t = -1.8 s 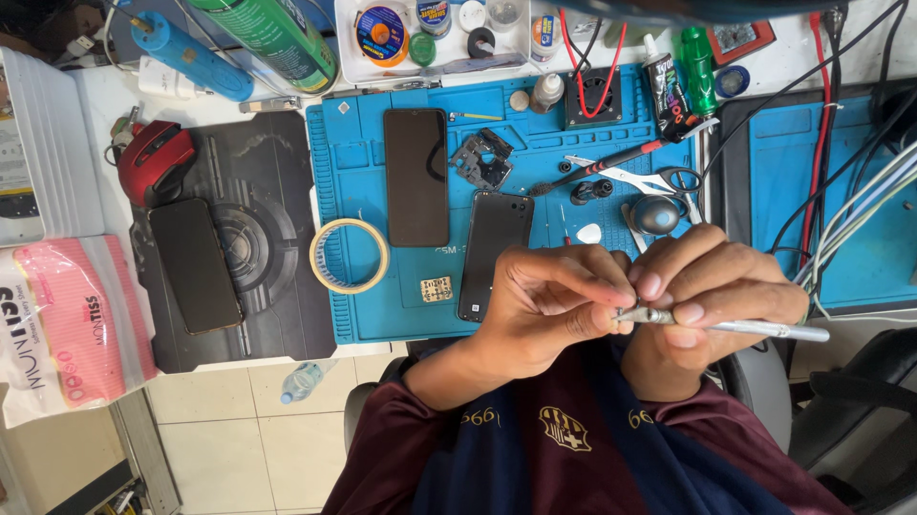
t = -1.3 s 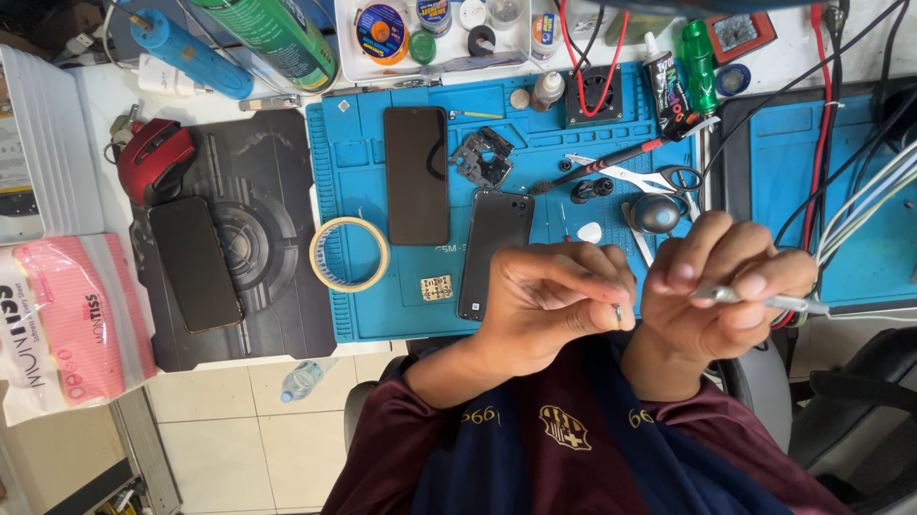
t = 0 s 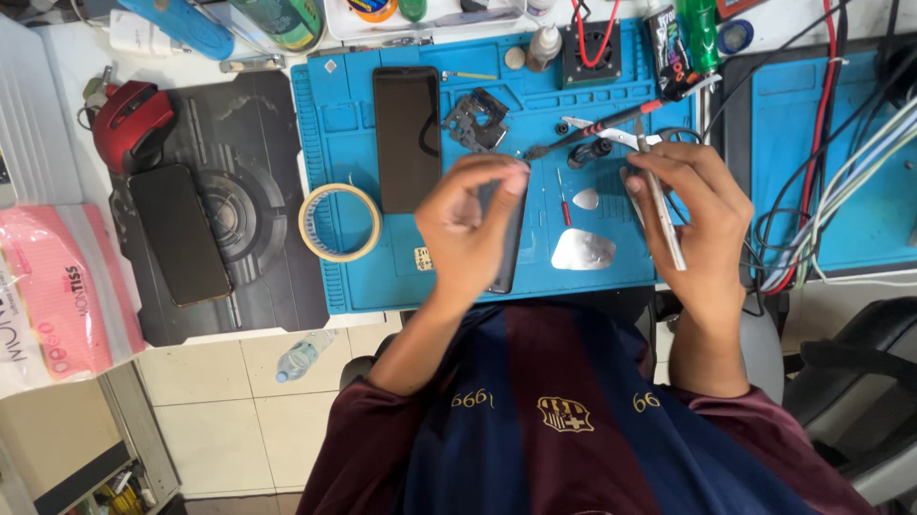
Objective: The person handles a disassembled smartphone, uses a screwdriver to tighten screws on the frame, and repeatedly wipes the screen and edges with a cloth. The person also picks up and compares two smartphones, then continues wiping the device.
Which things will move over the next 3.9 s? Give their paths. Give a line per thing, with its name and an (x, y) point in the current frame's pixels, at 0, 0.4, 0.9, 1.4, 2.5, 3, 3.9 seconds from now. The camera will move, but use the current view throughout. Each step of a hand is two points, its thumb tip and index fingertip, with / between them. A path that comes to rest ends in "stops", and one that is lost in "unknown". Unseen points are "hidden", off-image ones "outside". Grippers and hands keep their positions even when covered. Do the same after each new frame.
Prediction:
blue phone back cover with dark inside: (502, 229) (502, 229) (502, 229) (502, 229) (489, 217) (486, 216) (513, 222)
silver precision craft knife: (661, 203) (621, 218) (617, 208) stops
tiny phone part with clear tape: (523, 169) (521, 191) (519, 214) (517, 234) hidden hidden hidden
left hand: (520, 182)/(514, 169) (496, 208)/(492, 193) (513, 230)/(514, 219) (511, 236)/(514, 226) (529, 279)/(433, 198) (498, 259)/(454, 220) (516, 270)/(487, 235)
right hand: (631, 177)/(636, 160) (639, 228)/(616, 197) (547, 259)/(554, 245) (523, 242)/(521, 233) (542, 237)/(540, 230) (526, 229)/(528, 221) (528, 224)/(536, 227)

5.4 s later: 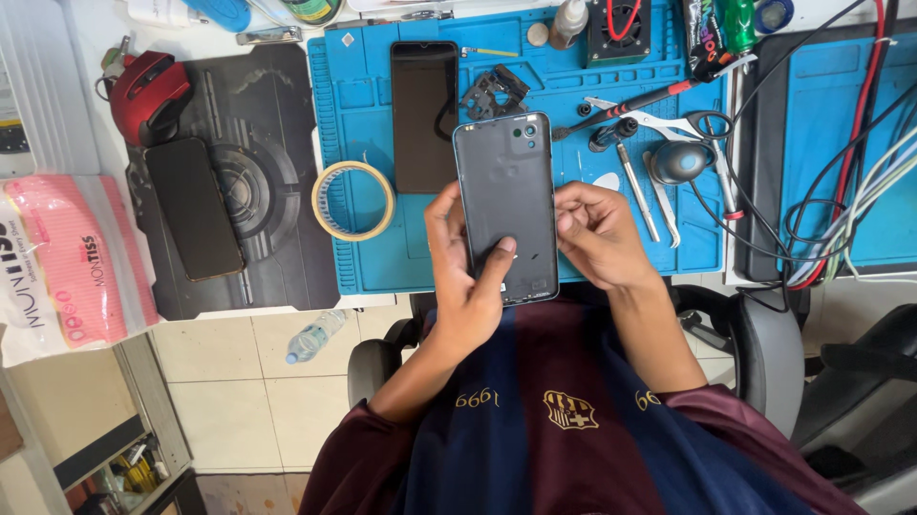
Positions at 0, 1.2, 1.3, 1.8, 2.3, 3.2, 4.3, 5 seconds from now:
blue phone back cover with dark inside: (509, 209) (481, 184) (483, 189) (484, 200) (498, 207) stops
tiny phone part with clear tape: hidden hidden hidden hidden (560, 219) (575, 182) (555, 203) (555, 205)
left hand: (509, 239)/(462, 184) (482, 209)/(477, 187) (487, 212)/(474, 186) (496, 230)/(479, 210) (550, 236)/(552, 206) (566, 174)/(561, 160) (553, 187)/(543, 187) (551, 183)/(541, 185)
right hand: (559, 216)/(546, 209) (582, 200)/(573, 200) (581, 201)/(569, 197) (578, 207)/(565, 200) (572, 219)/(566, 212) (573, 193)/(578, 183) (578, 227)/(561, 214) (562, 212)/(562, 207)

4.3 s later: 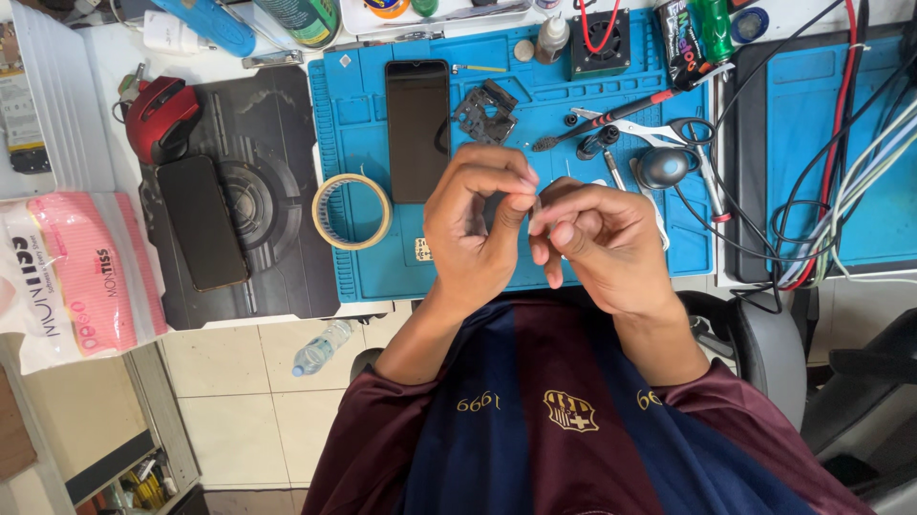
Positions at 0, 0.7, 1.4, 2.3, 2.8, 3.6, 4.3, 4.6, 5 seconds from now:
blue phone back cover with dark inside: (479, 208) (479, 208) (479, 208) (479, 208) (490, 202) (495, 192) stops
left hand: (532, 189)/(523, 189) (531, 185)/(521, 188) (521, 181)/(510, 177) (514, 185)/(509, 182) (524, 240)/(444, 177) (519, 233)/(434, 167) (527, 226)/(439, 166) (526, 220)/(435, 168) (530, 222)/(445, 170)
right hand: (559, 228)/(543, 216) (544, 214)/(544, 209) (552, 222)/(543, 188) (549, 209)/(538, 191) (577, 190)/(570, 171) (539, 194)/(535, 171) (530, 197)/(528, 170) (523, 199)/(523, 168) (520, 214)/(523, 171)

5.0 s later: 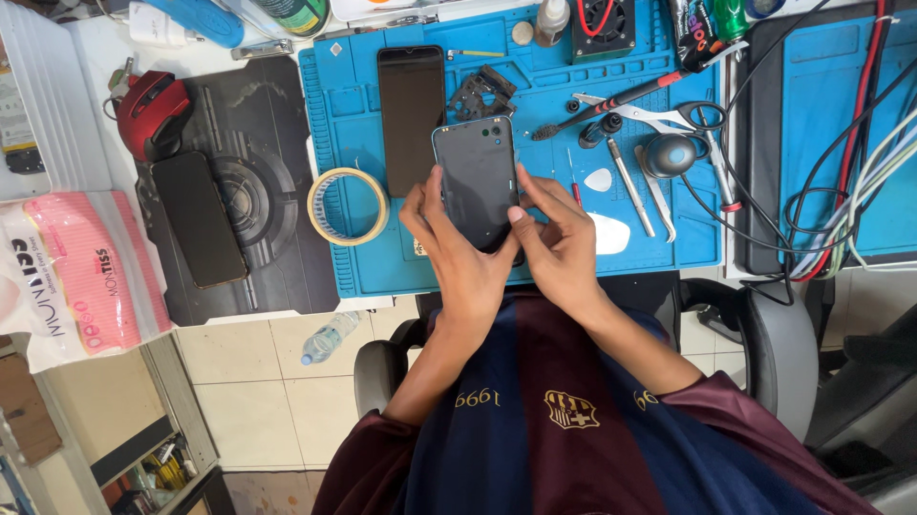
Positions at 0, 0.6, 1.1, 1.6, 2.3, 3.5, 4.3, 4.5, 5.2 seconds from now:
blue phone back cover with dark inside: (480, 187) (494, 209) stops
left hand: (525, 220)/(432, 169) (469, 189)/(447, 153) (456, 163)/(510, 152) (470, 171)/(488, 138) (495, 187)/(492, 150) (503, 193)/(486, 153) (501, 211)/(474, 155) (493, 213)/(475, 156) (502, 216)/(478, 158)
right hand: (513, 212)/(516, 167) (530, 210)/(524, 180) (543, 205)/(533, 184) (535, 188)/(544, 170) (521, 183)/(523, 172) (523, 180)/(551, 162) (514, 180)/(534, 158) (515, 180)/(535, 154) (512, 180)/(528, 155)

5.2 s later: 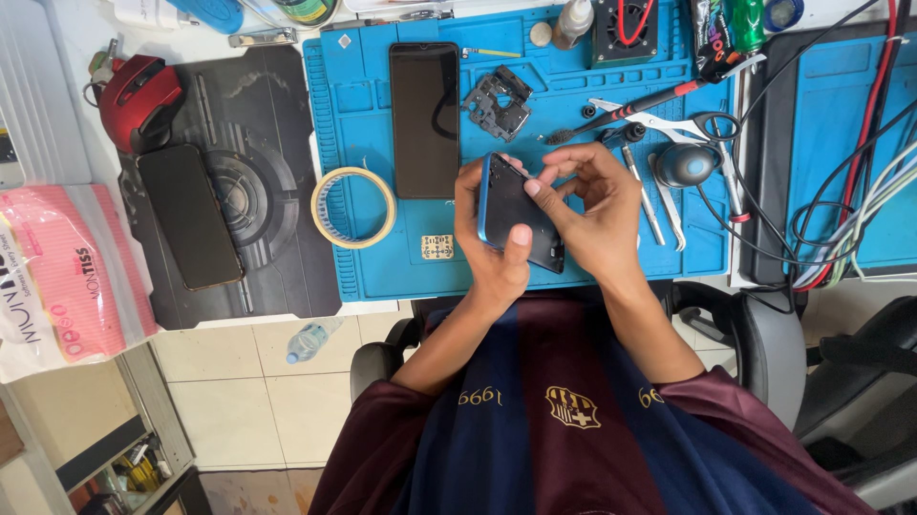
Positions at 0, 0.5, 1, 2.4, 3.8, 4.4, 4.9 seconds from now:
blue phone back cover with dark inside: (520, 215) (518, 220) (511, 219) (492, 222) (513, 222) (523, 226) (524, 232)
left hand: (527, 228)/(498, 163) (518, 236)/(507, 168) (476, 209)/(500, 160) (461, 189)/(484, 159) (513, 244)/(502, 168) (522, 244)/(508, 167) (533, 252)/(510, 174)
right hand: (529, 186)/(546, 161) (531, 193)/(542, 177) (528, 197)/(538, 167) (559, 210)/(563, 206) (517, 185)/(526, 174) (527, 189)/(528, 170) (526, 196)/(531, 173)

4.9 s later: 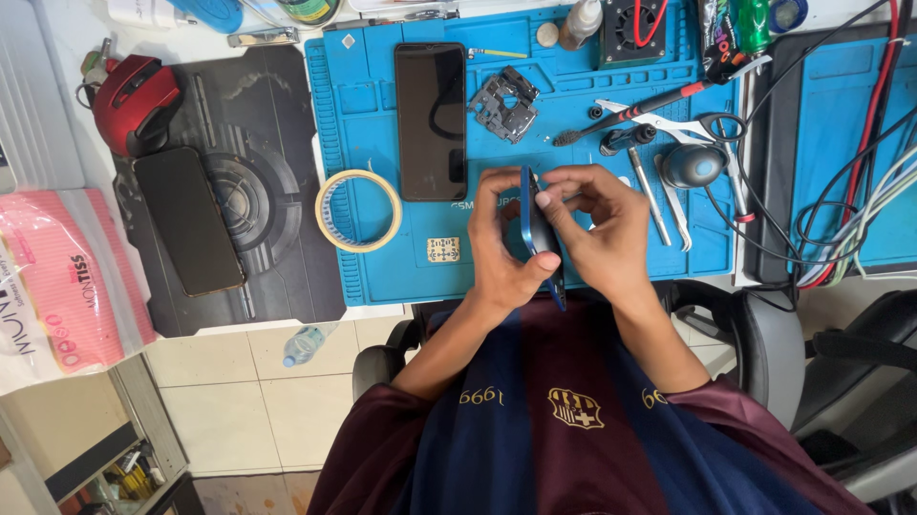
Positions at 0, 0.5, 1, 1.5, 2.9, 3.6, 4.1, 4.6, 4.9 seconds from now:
blue phone back cover with dark inside: (542, 236) (542, 241) (527, 238) (536, 241) (549, 318) (589, 347) (583, 336) (591, 315) (588, 308)
silver precision craft knife: (648, 193) (648, 193) (648, 193) (648, 193) (648, 193) (647, 194) (657, 216) (801, 273) (766, 311)
left hand: (556, 258)/(527, 177) (547, 251)/(529, 181) (504, 222)/(519, 183) (535, 229)/(527, 183) (474, 285)/(588, 235) (551, 379)/(619, 259) (555, 343)/(605, 248) (585, 338)/(601, 241) (589, 324)/(596, 233)
right hand: (541, 199)/(547, 176) (542, 199)/(550, 170) (549, 192)/(550, 162) (538, 201)/(543, 165) (635, 195)/(645, 191) (642, 208)/(659, 195) (664, 233)/(673, 223) (798, 295)/(866, 204) (770, 339)/(770, 270)

